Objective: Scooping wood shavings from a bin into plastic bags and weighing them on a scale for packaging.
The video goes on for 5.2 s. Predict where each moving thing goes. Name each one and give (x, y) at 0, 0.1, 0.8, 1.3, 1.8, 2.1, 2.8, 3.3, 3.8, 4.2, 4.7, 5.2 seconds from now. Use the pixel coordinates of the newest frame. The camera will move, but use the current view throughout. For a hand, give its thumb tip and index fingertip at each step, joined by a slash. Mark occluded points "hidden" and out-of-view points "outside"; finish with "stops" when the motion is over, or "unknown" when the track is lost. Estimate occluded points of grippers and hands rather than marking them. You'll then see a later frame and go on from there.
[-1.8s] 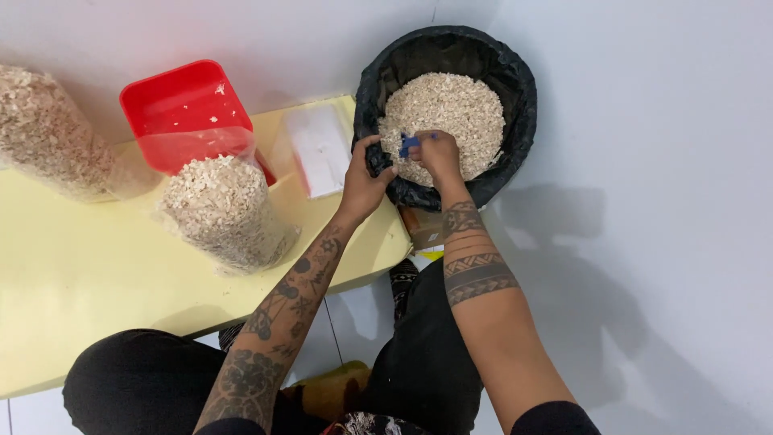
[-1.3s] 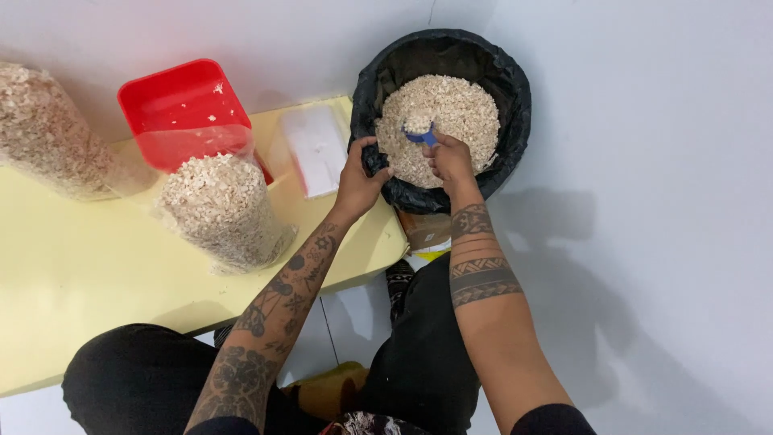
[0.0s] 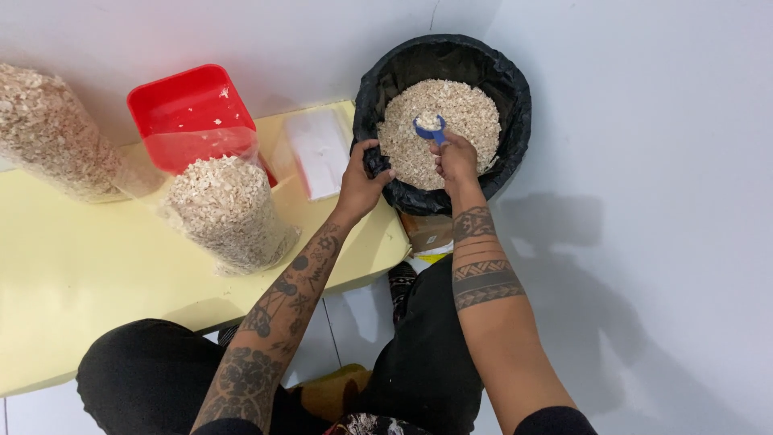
blue plastic measuring scoop: (432, 129) (432, 132) (449, 105) (355, 108) (216, 153) (188, 180) (222, 196) (214, 182) (199, 174) (238, 148) (308, 125) (452, 109)
clear plastic bag of wood shavings: (230, 211) (230, 211) (230, 211) (230, 211) (224, 223) (226, 225) (235, 228) (236, 227) (237, 222) (227, 215) stops
left hand: (393, 166)/(378, 137) (393, 166)/(378, 138) (372, 198)/(363, 160) (201, 229)/(182, 185) (169, 218)/(174, 216) (173, 220)/(175, 218) (179, 220)/(184, 217) (166, 219)/(174, 216) (168, 221)/(169, 207) (243, 266)/(228, 253) (272, 240)/(273, 230) (312, 255)/(313, 245)
right hand: (443, 146)/(446, 135) (444, 145)/(444, 137) (474, 119)/(473, 128) (391, 126)/(392, 137) (249, 149)/(244, 144) (216, 195)/(208, 181) (240, 186)/(237, 181) (241, 161)/(233, 162) (232, 166)/(224, 166) (277, 145)/(274, 132) (347, 126)/(337, 125) (485, 111)/(481, 117)

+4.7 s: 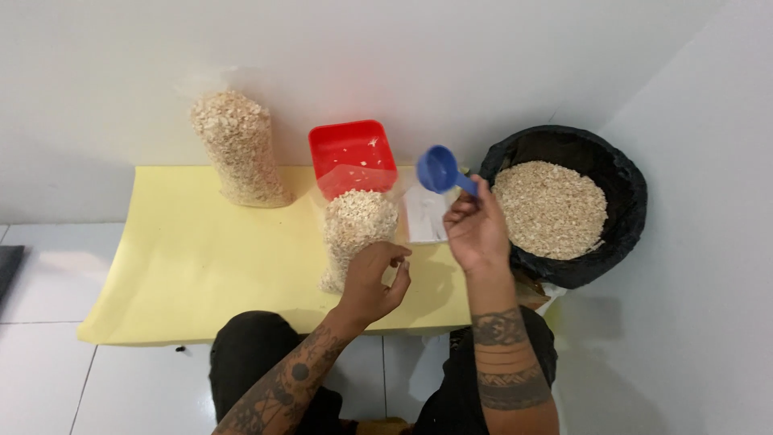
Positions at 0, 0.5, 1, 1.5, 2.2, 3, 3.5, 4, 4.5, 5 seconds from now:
blue plastic measuring scoop: (449, 175) (565, 186) (568, 183) (555, 183) (597, 185) (502, 224) (512, 217) (540, 199) (497, 213) (527, 206)
left hand: (404, 262)/(410, 254) (426, 285)/(431, 276) (497, 220)/(483, 208) (478, 225)/(475, 215) (476, 239)/(474, 229) stops
right hand: (485, 182)/(473, 179) (599, 194)/(593, 198) (590, 200)/(591, 191) (565, 206)/(565, 195) (596, 206)/(597, 194) (515, 234)/(509, 225) (532, 232)/(529, 220) (551, 218)/(552, 206) (510, 225)/(502, 214) (543, 222)/(540, 209)

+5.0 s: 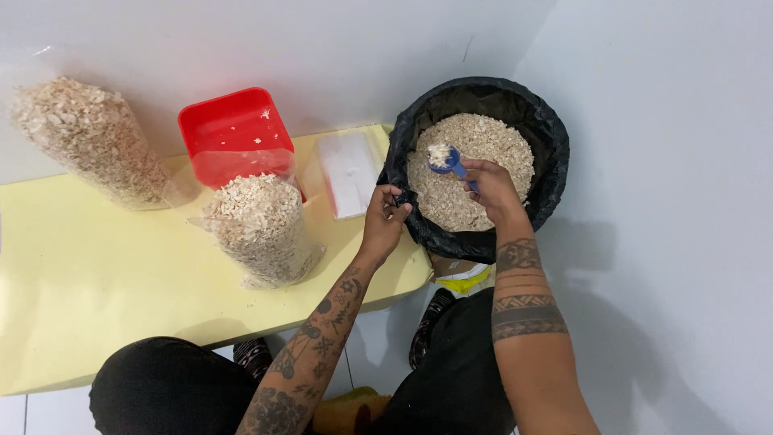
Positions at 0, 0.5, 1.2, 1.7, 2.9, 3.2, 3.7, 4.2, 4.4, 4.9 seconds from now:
blue plastic measuring scoop: (449, 163) (457, 152) (478, 133) (471, 138) (309, 154) (281, 179) (242, 203) (253, 213) (257, 205) (261, 213)
clear plastic bag of wood shavings: (261, 227) (261, 227) (261, 227) (261, 227) (272, 230) (272, 232) (272, 237) stops
left hand: (405, 204)/(398, 193) (409, 190)/(402, 182) (395, 199)/(387, 183) (296, 246)/(296, 210) (228, 240)/(240, 241) (236, 243)/(246, 245) stops
right hand: (466, 178)/(463, 164) (468, 169)/(472, 157) (500, 144)/(498, 142) (515, 148)/(497, 142) (352, 154)/(338, 146) (317, 169)/(307, 164) (260, 206)/(257, 198) (276, 186)/(261, 189) (282, 184)/(272, 189) (286, 200)/(274, 198)

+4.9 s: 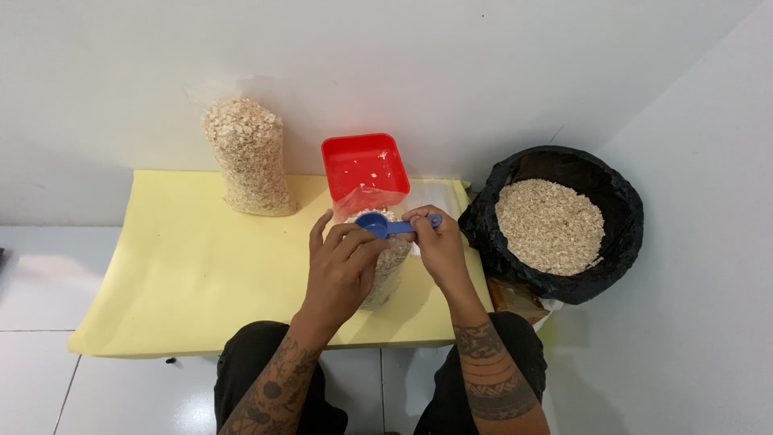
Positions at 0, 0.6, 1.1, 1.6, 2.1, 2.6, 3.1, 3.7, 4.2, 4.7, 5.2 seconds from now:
blue plastic measuring scoop: (388, 227) (388, 219) (489, 184) (547, 239) (520, 242) (538, 221) (557, 204) (448, 184) (379, 221) (378, 225) (383, 217)
clear plastic bag of wood shavings: (383, 254) (378, 252) (373, 244) (373, 244) (373, 244) (373, 244) (373, 244) (373, 244) (367, 256) stops
left hand: (379, 245)/(389, 247) (373, 239)/(382, 239) (359, 253)/(344, 235) (488, 274)/(490, 252) (501, 246)/(500, 231) (499, 246)/(498, 233) (499, 261)/(493, 227) (383, 260)/(371, 212) (352, 229)/(354, 229) (358, 233)/(357, 234) (354, 230)/(355, 236)
right hand: (412, 220)/(401, 217) (415, 233)/(402, 225) (539, 197)/(518, 188) (558, 238)/(553, 231) (528, 242)/(521, 238) (569, 229)/(558, 224) (589, 213)/(580, 210) (498, 194)/(483, 180) (397, 241)/(384, 225) (409, 220)/(399, 217) (418, 213)/(406, 212)

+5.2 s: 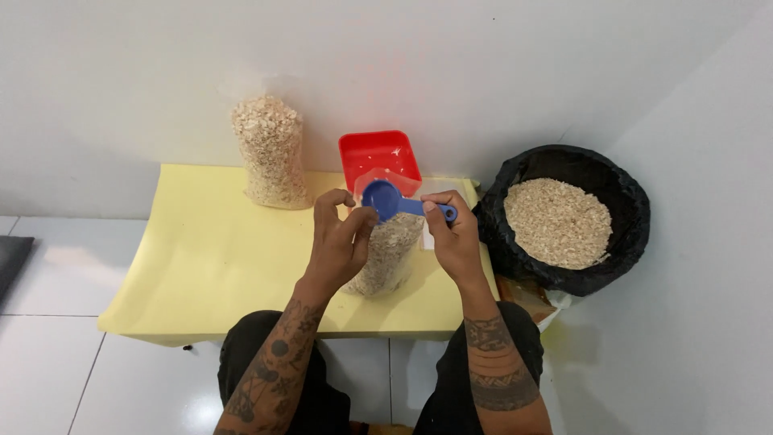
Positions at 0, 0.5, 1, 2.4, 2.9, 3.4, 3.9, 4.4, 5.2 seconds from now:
blue plastic measuring scoop: (399, 204) (440, 187) (512, 222) (517, 235) stops
clear plastic bag of wood shavings: (384, 244) (396, 233) (396, 233) (393, 230) (392, 236) (418, 143) (398, 118) (390, 119) (398, 117)
left hand: (370, 218)/(370, 223) (402, 244)/(398, 226) (474, 283)/(494, 260) (360, 212)/(357, 196) (352, 243)/(362, 226) (359, 149)/(370, 134) (349, 89)/(380, 86) (338, 109)/(369, 106) (326, 123)/(334, 113)
right hand: (431, 202)/(420, 202) (479, 197)/(470, 194) (523, 216)/(517, 224) (451, 200)/(426, 198) (435, 217)/(419, 212) (464, 138)/(444, 130) (446, 106)/(425, 112) (438, 118)/(423, 113) (477, 118)/(447, 113)

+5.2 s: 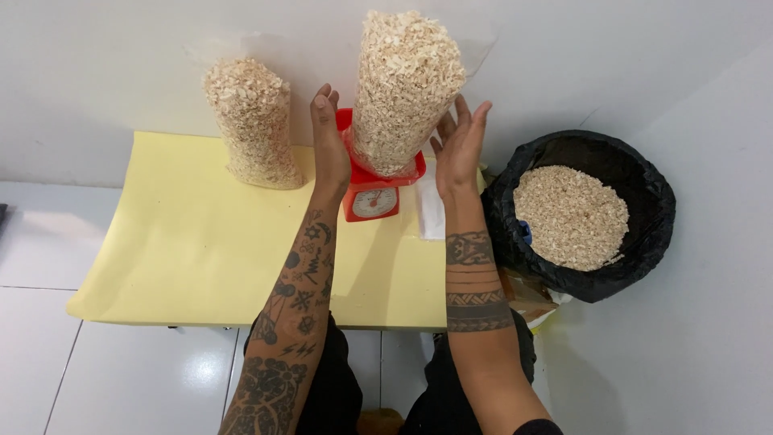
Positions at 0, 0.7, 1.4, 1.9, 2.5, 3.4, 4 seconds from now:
clear plastic bag of wood shavings: (401, 94) (401, 94) (406, 70) (286, 146) (243, 186) (248, 191) (248, 191)
left hand: (313, 100)/(326, 85) (279, 96)/(293, 73) (337, 117)/(334, 64) (230, 177)/(220, 124) (176, 167)/(211, 174) (375, 220)/(368, 194) (451, 228)/(416, 213)
right hand: (495, 101)/(458, 90) (564, 122)/(525, 97) (466, 120)/(452, 82) (352, 163)/(338, 155) (277, 168)/(276, 172) (342, 243)/(342, 240) (436, 221)/(467, 208)

